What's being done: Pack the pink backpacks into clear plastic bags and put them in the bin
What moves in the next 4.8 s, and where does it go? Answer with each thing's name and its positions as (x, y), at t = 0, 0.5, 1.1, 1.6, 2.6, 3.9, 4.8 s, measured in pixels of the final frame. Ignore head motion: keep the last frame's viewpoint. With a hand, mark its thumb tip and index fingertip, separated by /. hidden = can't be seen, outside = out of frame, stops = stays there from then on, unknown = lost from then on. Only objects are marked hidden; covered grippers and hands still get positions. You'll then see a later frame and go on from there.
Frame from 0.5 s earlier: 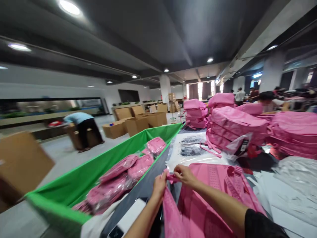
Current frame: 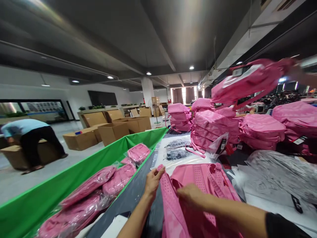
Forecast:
pink backpack: (203, 205) (205, 213) (210, 209) (219, 215) (205, 213) (213, 226) (211, 224)
left hand: (167, 167)/(163, 175) (185, 172)/(182, 167) (224, 175)/(230, 174) (227, 170)/(231, 170) outside (206, 184)/(196, 172) (208, 184)/(206, 177)

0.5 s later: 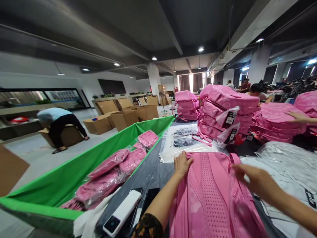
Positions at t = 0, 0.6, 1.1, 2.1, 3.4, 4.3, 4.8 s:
pink backpack: (211, 197) (215, 194) (225, 201) (210, 197) (217, 208) (215, 206) (214, 209)
left hand: (191, 159)/(189, 154) (232, 165)/(239, 164) (236, 160)/(240, 160) outside/(221, 232) (212, 171)/(202, 160) (214, 171)/(212, 165) (208, 168)/(208, 163)

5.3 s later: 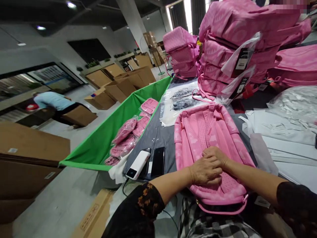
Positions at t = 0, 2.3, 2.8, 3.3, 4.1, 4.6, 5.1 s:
pink backpack: (211, 151) hidden (194, 137) (197, 135) (202, 164) (209, 184) (209, 184)
clear plastic bag with black print: (184, 99) (184, 99) (183, 101) (186, 100) (191, 121) (197, 143) (194, 143)
right hand: (196, 158)/(201, 158) (180, 113)/(182, 114) (181, 121)/(184, 120) (192, 72)/(194, 74) (205, 109)/(203, 114) (209, 144)/(210, 146) (217, 150)/(211, 148)

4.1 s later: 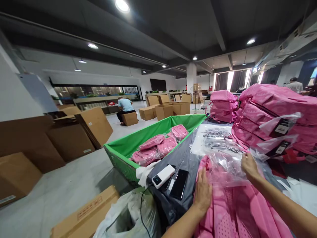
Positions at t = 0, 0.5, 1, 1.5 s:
pink backpack: (233, 205) (242, 224) stops
clear plastic bag with black print: (223, 159) (228, 181) (226, 179) (232, 180)
left hand: (211, 186)/(211, 175) (198, 178)/(204, 169) (185, 186)/(191, 178) (201, 204)/(206, 194)
right hand: (241, 153)/(237, 156) (241, 188)/(242, 190) (249, 200)/(242, 195) (273, 188)/(276, 187)

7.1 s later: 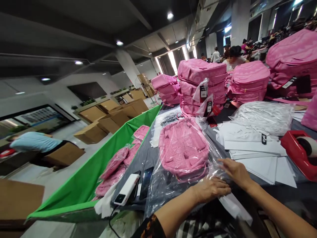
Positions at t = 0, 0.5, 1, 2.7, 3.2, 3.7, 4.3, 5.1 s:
clear plastic bag with black print: (183, 157) (186, 150) (185, 156) (189, 160) (191, 160) (187, 159) (187, 157) (188, 156)
right hand: (224, 163)/(221, 159) (227, 150)/(223, 147) (219, 164)/(216, 160) unknown

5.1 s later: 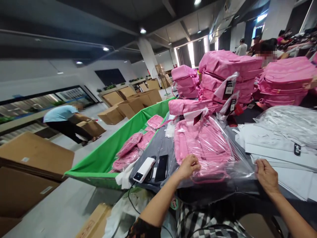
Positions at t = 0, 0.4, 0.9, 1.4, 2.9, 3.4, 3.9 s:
left hand: (200, 168)/(197, 170) (200, 168)/(197, 171) (202, 166)/(196, 172) (201, 167)/(196, 171) (188, 169)/(187, 172) stops
right hand: (255, 159)/(254, 164) (267, 164)/(269, 169) outside outside (266, 159)/(263, 155) outside unknown

